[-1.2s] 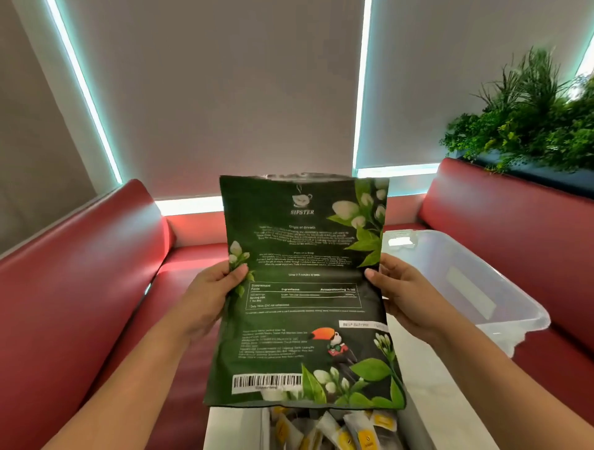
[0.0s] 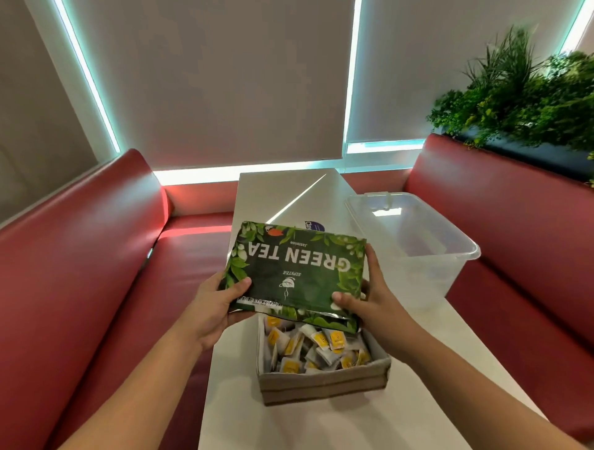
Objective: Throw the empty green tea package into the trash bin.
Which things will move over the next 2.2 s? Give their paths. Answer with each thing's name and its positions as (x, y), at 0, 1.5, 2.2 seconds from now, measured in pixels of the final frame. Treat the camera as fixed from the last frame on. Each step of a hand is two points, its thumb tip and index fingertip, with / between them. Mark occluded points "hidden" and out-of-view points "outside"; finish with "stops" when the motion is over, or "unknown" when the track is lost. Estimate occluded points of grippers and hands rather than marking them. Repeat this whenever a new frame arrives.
green tea package: (295, 275) outside outside
left hand: (250, 282)/(252, 272) outside outside
right hand: (332, 294)/(363, 241) outside outside

